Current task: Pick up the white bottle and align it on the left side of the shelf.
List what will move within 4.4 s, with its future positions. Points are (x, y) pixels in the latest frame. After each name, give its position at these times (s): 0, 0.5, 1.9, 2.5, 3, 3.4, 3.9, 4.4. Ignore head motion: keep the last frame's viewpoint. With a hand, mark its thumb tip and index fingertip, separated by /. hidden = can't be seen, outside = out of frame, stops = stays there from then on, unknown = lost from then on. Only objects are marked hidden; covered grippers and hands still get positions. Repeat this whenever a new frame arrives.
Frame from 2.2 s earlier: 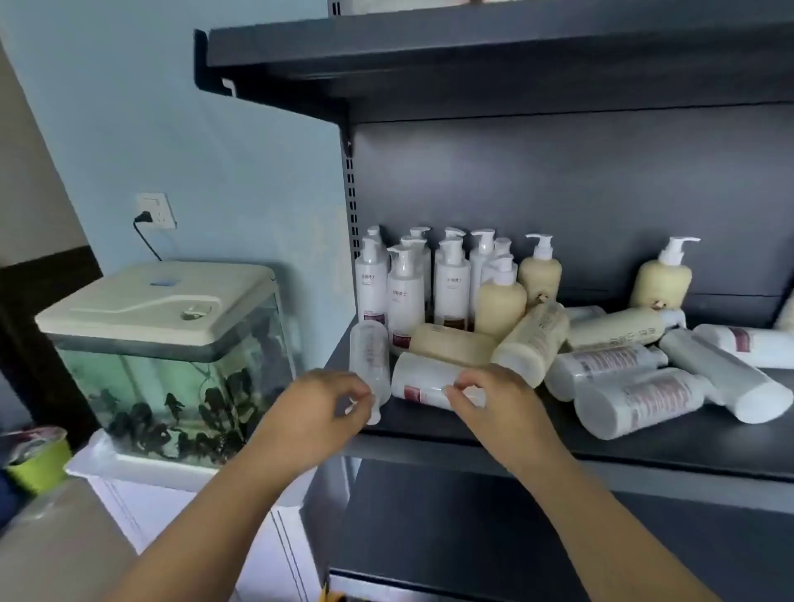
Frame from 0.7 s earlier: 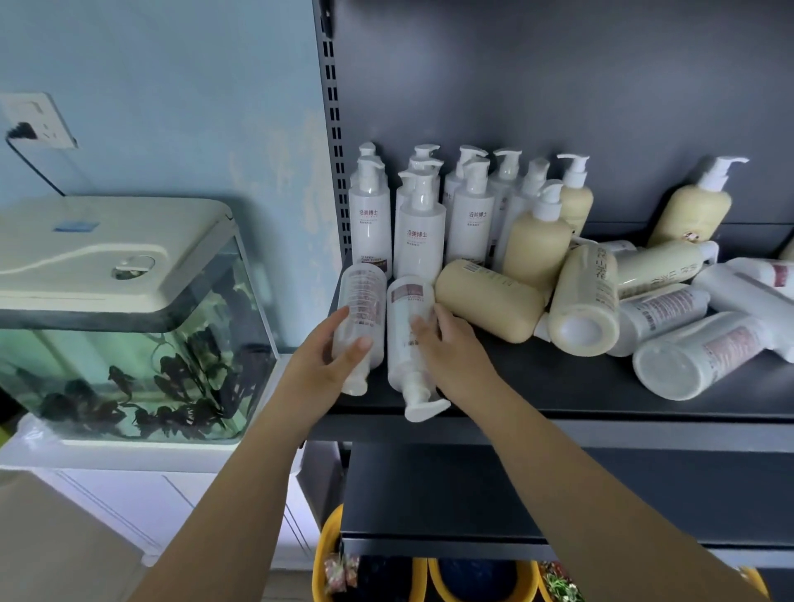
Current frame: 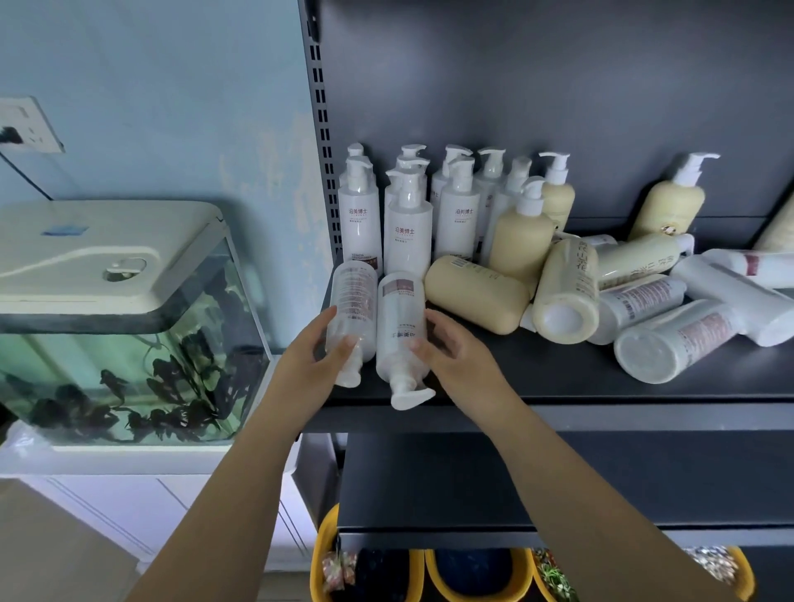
tall cream pump bottle: (567, 289) (565, 290) (615, 330) outside outside outside outside outside
tall cream pump bottle: (639, 257) (639, 257) (639, 257) (639, 257) (639, 257) (639, 257) (639, 257) (621, 261)
white pump bottle: (679, 340) (679, 340) (679, 340) (679, 340) (679, 340) (679, 340) (679, 340) (708, 328)
left hand: (355, 330)/(342, 298) (401, 331)/(412, 315) (587, 339)/(575, 304) (716, 262)/(696, 250) (777, 265)/(766, 262) outside outside/(757, 309) (710, 326)/(662, 314)
right hand: (399, 335)/(411, 307) (581, 290)/(576, 298) (595, 343)/(559, 329) outside outside outside (777, 248)/(755, 231) (648, 265)/(622, 234)

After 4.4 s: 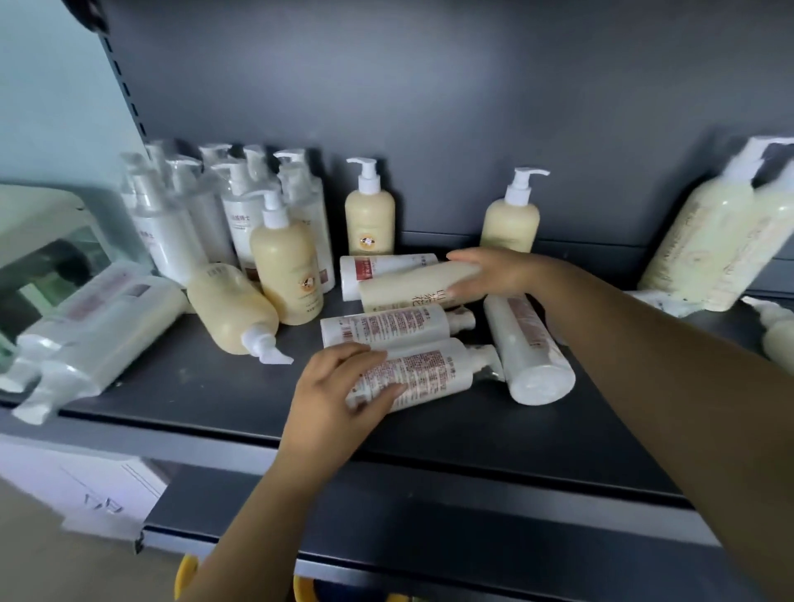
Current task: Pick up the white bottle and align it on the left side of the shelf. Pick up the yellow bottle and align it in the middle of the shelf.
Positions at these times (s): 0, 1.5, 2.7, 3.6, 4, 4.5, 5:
tall cream pump bottle: (419, 285) (742, 364) (716, 357) stops
short yellow pump bottle: (232, 309) (232, 309) (232, 309) (235, 310) (242, 315) (260, 326) (255, 264)
short yellow pump bottle: (287, 269) (287, 269) (287, 269) (290, 272) (364, 219) (444, 198) (427, 235)
white pump bottle: (413, 376) (383, 388) (389, 383) (392, 390) stops
white pump bottle: (527, 348) (526, 337) (520, 329) stops
left hand: (401, 375)/(383, 353) (574, 369)/(574, 359) (378, 363)/(373, 336) (254, 365)/(279, 298) (263, 364)/(277, 305) (262, 370)/(278, 296) (260, 272)/(251, 229)
right hand: (441, 293)/(443, 254) (760, 380)/outside (406, 337)/(425, 303) (244, 248)/(282, 216) (363, 175)/(382, 163) (435, 154)/(469, 142) (405, 213)/(435, 194)

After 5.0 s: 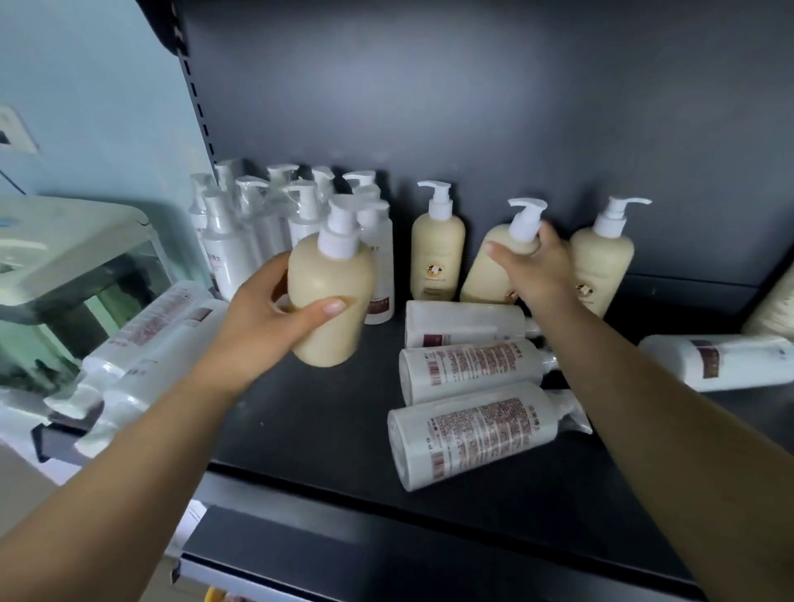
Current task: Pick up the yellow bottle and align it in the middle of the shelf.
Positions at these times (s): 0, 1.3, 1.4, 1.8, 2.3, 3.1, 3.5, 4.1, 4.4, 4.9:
short yellow pump bottle: (330, 295) (477, 261) (477, 274) stops
short yellow pump bottle: (500, 264) (536, 267) (535, 275) stops
white pump bottle: (475, 433) (475, 433) (475, 433) (475, 433) (470, 473) (345, 437) (370, 397) (413, 370) (396, 367) (382, 376)
white pump bottle: (471, 370) (471, 370) (471, 370) (471, 370) (447, 399) (313, 370) (303, 370) (351, 415) stops
white pump bottle: (466, 323) (466, 323) (478, 333) (476, 333) (426, 352) (256, 347) (246, 354) (284, 396) stops
white pump bottle: (624, 382) (624, 382) (624, 382) (624, 382) (624, 382) (624, 382) (624, 382) (594, 383) (459, 407) (448, 401)
left hand: (344, 309)/(332, 259) (474, 276)/(459, 268) (474, 290)/(463, 298) (463, 297)/(461, 316) (410, 353)/(407, 325) (303, 391)/(300, 348) (297, 397)/(295, 357) (483, 439)/(442, 428) (458, 429)/(430, 385) (457, 429)/(448, 406)
right hand: (482, 241)/(513, 220) (526, 271)/(535, 265) (519, 279)/(521, 277) (537, 301)/(535, 287) (522, 340)/(498, 341) (342, 354)/(380, 325) (364, 334)/(379, 321) (587, 416)/(626, 368) (458, 444)/(470, 395) (660, 350)/(728, 321)

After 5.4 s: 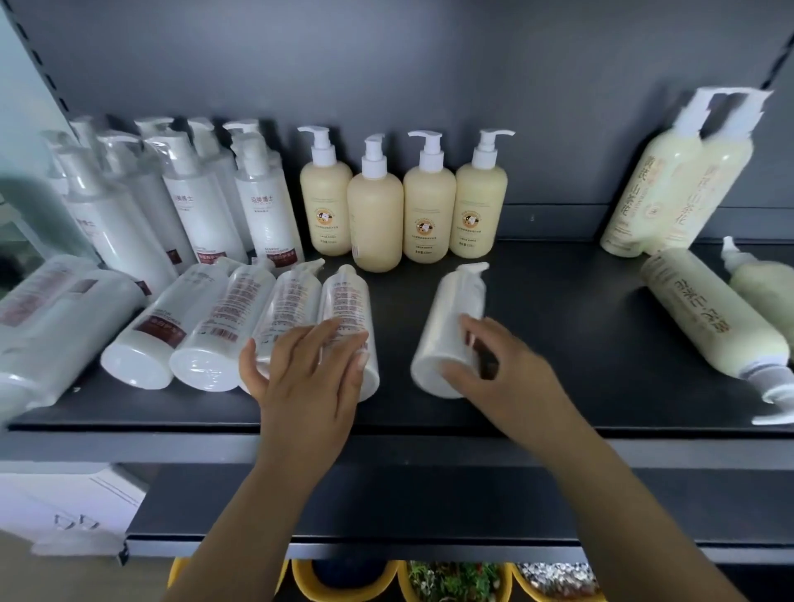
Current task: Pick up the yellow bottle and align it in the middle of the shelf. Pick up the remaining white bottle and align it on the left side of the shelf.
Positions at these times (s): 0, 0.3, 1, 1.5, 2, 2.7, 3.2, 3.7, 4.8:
white pump bottle: (288, 317) (279, 343) (279, 343) (279, 343) (351, 336) (405, 321) (393, 339) stops
white pump bottle: (226, 325) (226, 325) (226, 325) (226, 325) (229, 354) (353, 343) (368, 359) stops
white pump bottle: (170, 323) (170, 323) (60, 329) (78, 289) (162, 330) (288, 311) (286, 303) stops
white pump bottle: (349, 325) (341, 335) (341, 335) (341, 335) (404, 337) (464, 303) (481, 309) stops
white pump bottle: (450, 330) (408, 328) (202, 290) (183, 305) (240, 304) (330, 289) stops
white pump bottle: (118, 236) (118, 236) (118, 236) (118, 236) (118, 236) (118, 236) (118, 236) (118, 236) (215, 246)
left hand: (352, 345)/(356, 334) (244, 357)/(242, 333) (81, 326)/(127, 293) (90, 290)/(169, 277) (189, 300)/(220, 299) (296, 291)/(307, 250) (130, 333)/(145, 306) outside outside
right hand: (439, 356)/(451, 312) (376, 311)/(413, 270) (131, 263)/(204, 228) (305, 283)/(364, 276) (385, 318)/(417, 295) (402, 306)/(445, 289) (78, 305)/(126, 269) (38, 284)/(57, 279) (188, 258)/(222, 240)

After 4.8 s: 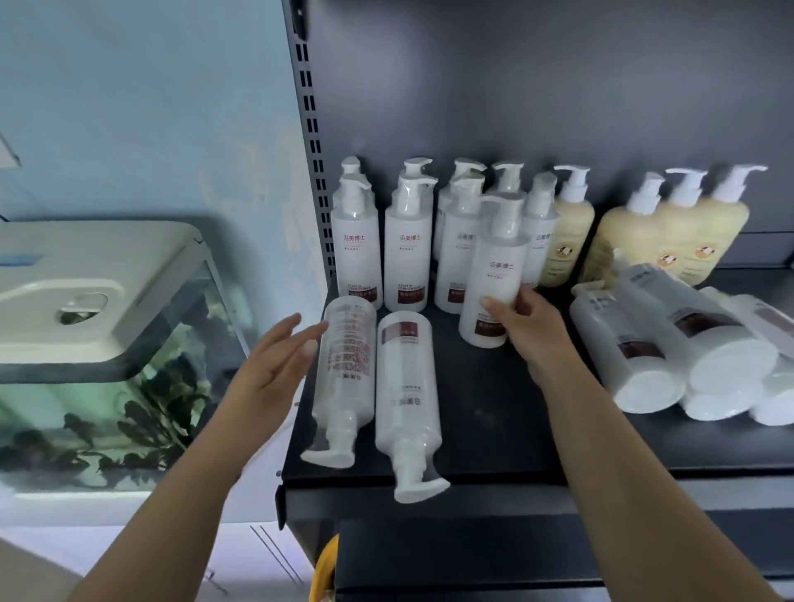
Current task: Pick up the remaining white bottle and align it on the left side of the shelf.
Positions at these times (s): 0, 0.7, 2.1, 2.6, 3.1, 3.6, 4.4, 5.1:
white pump bottle: (345, 366) (345, 366) (345, 366) (345, 366) (345, 366) (347, 367) (311, 325) (314, 321)
white pump bottle: (407, 387) (407, 387) (407, 387) (407, 387) (407, 387) (408, 389) (431, 385) (443, 391)
white pump bottle: (494, 283) (546, 275) stops
left hand: (318, 339)/(332, 313) (381, 339)/(393, 322) (369, 338)/(392, 337) (365, 338)/(390, 342) (335, 345)/(353, 338) (297, 399)/(365, 344) (319, 345)/(301, 308) (338, 332)/(286, 296)
right hand: (481, 296)/(492, 276) (522, 295)/(554, 279) (520, 293)/(550, 271) (525, 299)/(552, 290) (508, 318)/(530, 290) (409, 361)/(386, 340) (428, 337)/(406, 324) (426, 353)/(398, 344)

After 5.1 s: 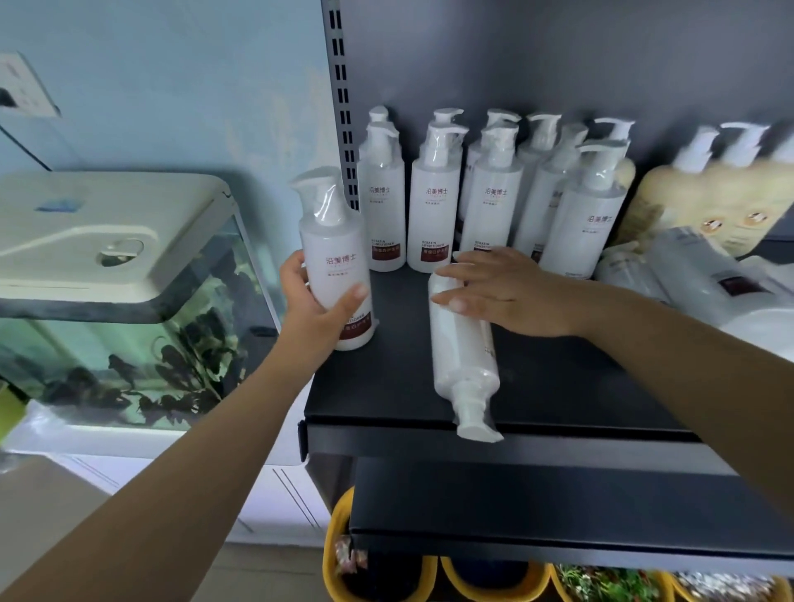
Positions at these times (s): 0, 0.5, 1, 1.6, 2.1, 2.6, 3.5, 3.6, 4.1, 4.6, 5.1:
white pump bottle: (337, 271) (337, 268) (356, 254) (369, 238) (373, 229) (376, 229) (379, 236) stops
white pump bottle: (463, 341) (490, 320) (497, 272) (473, 266) (445, 232) stops
white pump bottle: (722, 285) (722, 285) (722, 285) (722, 285) (722, 285) (722, 285) (715, 287) (723, 293) (778, 335) (537, 285) (509, 242)
left hand: (361, 282)/(311, 245) (363, 280)/(316, 250) (381, 294)/(344, 249) (394, 295)/(367, 256) (399, 278)/(363, 245) (399, 280)/(368, 243) (727, 335)/(738, 318) (748, 316)/(735, 317) outside (552, 264)/(541, 245) (443, 359)/(420, 355)
right hand: (447, 303)/(420, 297) (442, 274)/(472, 295) (490, 255)/(487, 259) (451, 289)/(475, 251) (427, 250)/(456, 227) (425, 259)/(447, 254) (726, 295)/(744, 284) (774, 277)/(760, 274) outside (540, 318)/(537, 274) (502, 261)/(520, 235)

